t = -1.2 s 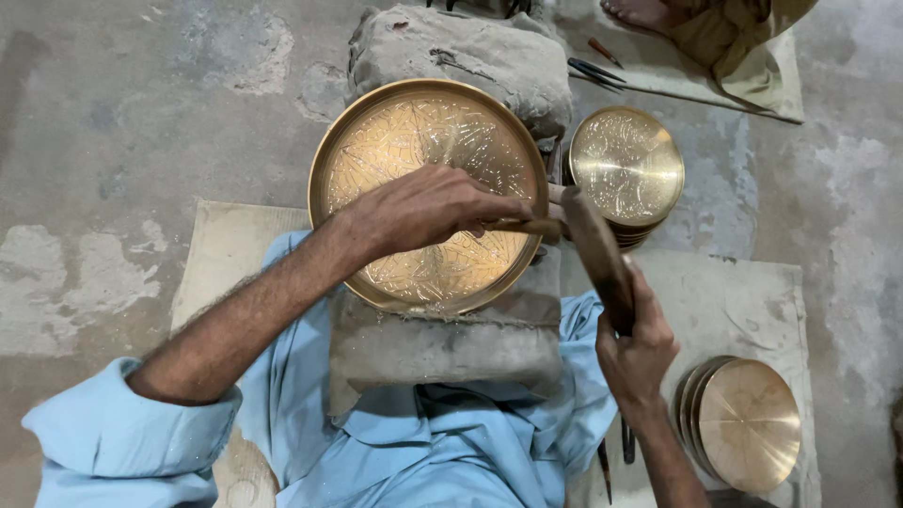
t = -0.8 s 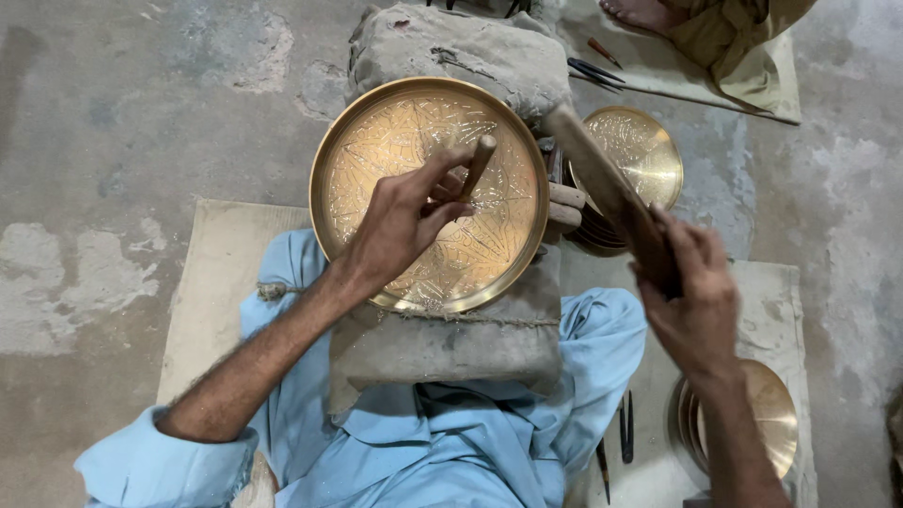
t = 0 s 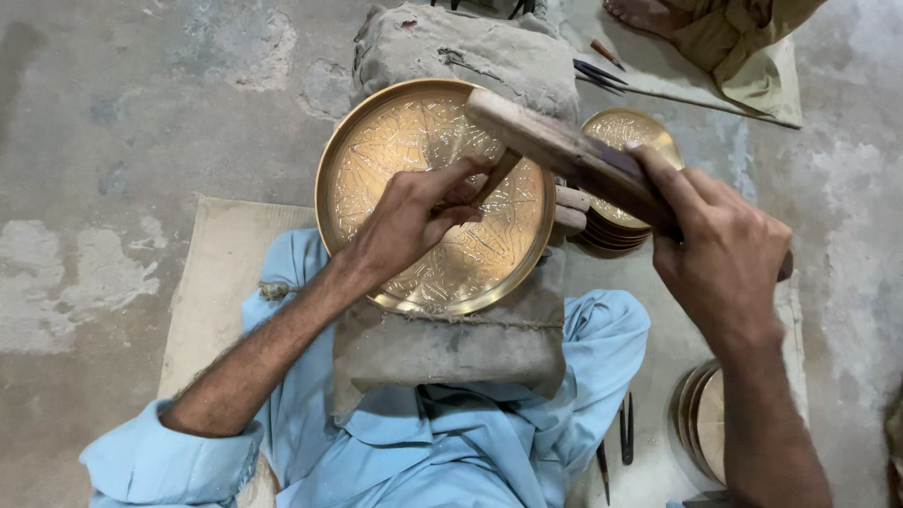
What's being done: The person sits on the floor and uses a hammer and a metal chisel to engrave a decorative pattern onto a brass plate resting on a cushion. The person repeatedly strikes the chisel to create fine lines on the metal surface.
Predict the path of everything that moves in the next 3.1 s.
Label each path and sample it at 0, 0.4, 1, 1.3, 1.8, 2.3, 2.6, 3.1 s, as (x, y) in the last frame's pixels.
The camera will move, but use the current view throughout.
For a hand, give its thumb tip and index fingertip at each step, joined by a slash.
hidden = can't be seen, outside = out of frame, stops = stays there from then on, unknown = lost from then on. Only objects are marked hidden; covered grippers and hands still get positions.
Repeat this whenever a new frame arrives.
wooden mallet stick: (621, 181) (693, 143) (595, 228) (613, 234) (611, 216) (606, 218) (626, 223) (602, 241)
metal chisel: (491, 181) (504, 194) (514, 216) (520, 218) (515, 213) (509, 209) stops
left hand: (480, 214)/(493, 164) (483, 220)/(511, 175) (490, 230)/(532, 198) (488, 230)/(529, 203) (486, 231)/(526, 194) (485, 229)/(521, 187) (478, 233)/(518, 197) (483, 222)/(525, 190)
right hand: (658, 219)/(649, 155) (634, 240)/(663, 193) (617, 282)/(637, 247) (608, 284)/(634, 250) (624, 271)/(640, 238) (634, 275)/(649, 243) (621, 277)/(642, 247) (611, 291)/(625, 271)

